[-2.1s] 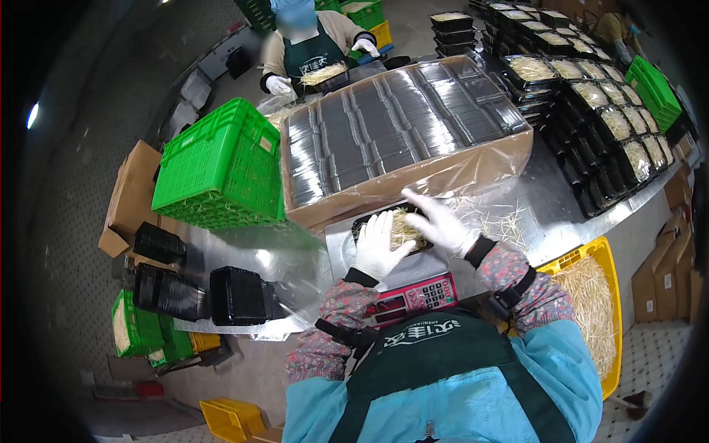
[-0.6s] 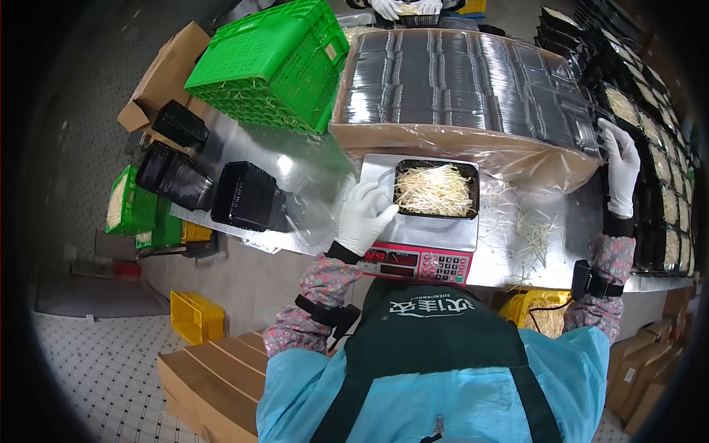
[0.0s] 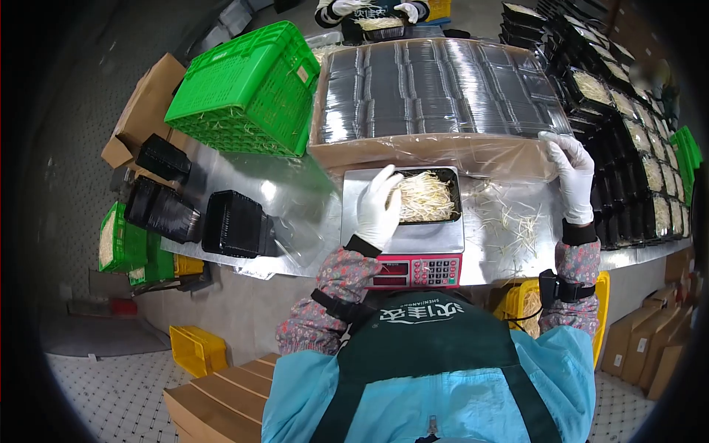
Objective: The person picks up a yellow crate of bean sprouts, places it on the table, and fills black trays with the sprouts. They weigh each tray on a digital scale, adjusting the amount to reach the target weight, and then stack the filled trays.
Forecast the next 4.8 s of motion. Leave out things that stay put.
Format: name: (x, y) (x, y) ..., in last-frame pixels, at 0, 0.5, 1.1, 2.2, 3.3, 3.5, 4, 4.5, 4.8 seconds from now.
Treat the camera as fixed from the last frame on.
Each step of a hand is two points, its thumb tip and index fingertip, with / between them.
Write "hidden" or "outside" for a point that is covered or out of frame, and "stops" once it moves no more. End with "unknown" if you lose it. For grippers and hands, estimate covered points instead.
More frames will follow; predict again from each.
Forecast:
black tray of bean sprouts: (422, 196) (421, 198) (417, 196) (415, 196) (420, 205) (425, 203) (506, 215) (572, 179) (571, 173)
clear plastic lid: (525, 152) (498, 162) (428, 184) (416, 197) (421, 202) (427, 200) (509, 214) (570, 179) (569, 173)
left hand: (400, 194)/(397, 176) (377, 183)/(379, 167) (371, 218)/(371, 204) (377, 223)/(374, 206) (383, 202)/(382, 199) (387, 226)/(386, 225) (452, 202)/(452, 192) (458, 204)/(462, 195) (405, 209)/(408, 200)
right hand: (550, 145)/(547, 133) (525, 151)/(524, 135) (466, 187)/(464, 158) (455, 206)/(453, 184) (453, 195)/(459, 195) (456, 219)/(466, 216) (522, 217)/(520, 202) (579, 191)/(579, 194) (582, 184)/(583, 189)

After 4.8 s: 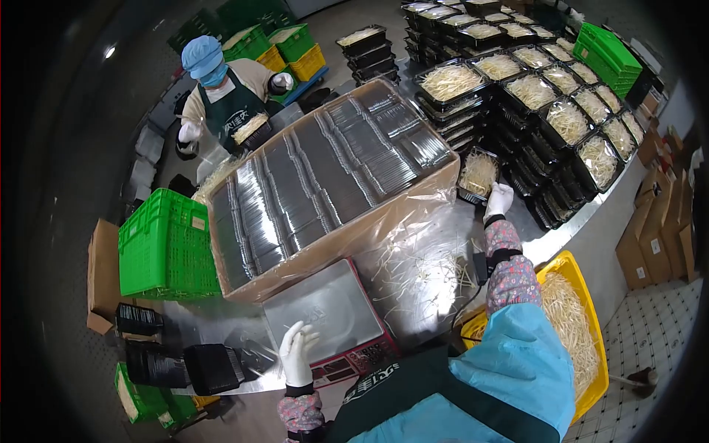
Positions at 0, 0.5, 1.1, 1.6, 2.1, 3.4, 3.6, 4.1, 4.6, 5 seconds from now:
black plastic tray: (211, 368) (211, 368) (211, 368) (202, 368) (183, 371) (480, 320) (483, 316) (432, 270) (437, 277) (440, 288)
left hand: (299, 335)/(302, 323) (284, 360)/(286, 350) (264, 378)/(247, 382) (218, 377)/(202, 379) (185, 380)/(187, 381) (526, 354)/(547, 315) (487, 309)/(481, 279) (404, 270)/(391, 267) (404, 274)/(399, 271) (401, 267)/(396, 260)
right hand: (494, 182)/(498, 186) (476, 175)/(480, 177) (445, 226)/(444, 226) (420, 232)/(420, 230) (397, 270)/(397, 265) (549, 353)/(586, 323) (544, 357)/(573, 329) (538, 361)/(560, 337) (524, 367)/(560, 338) (530, 363)/(553, 342)

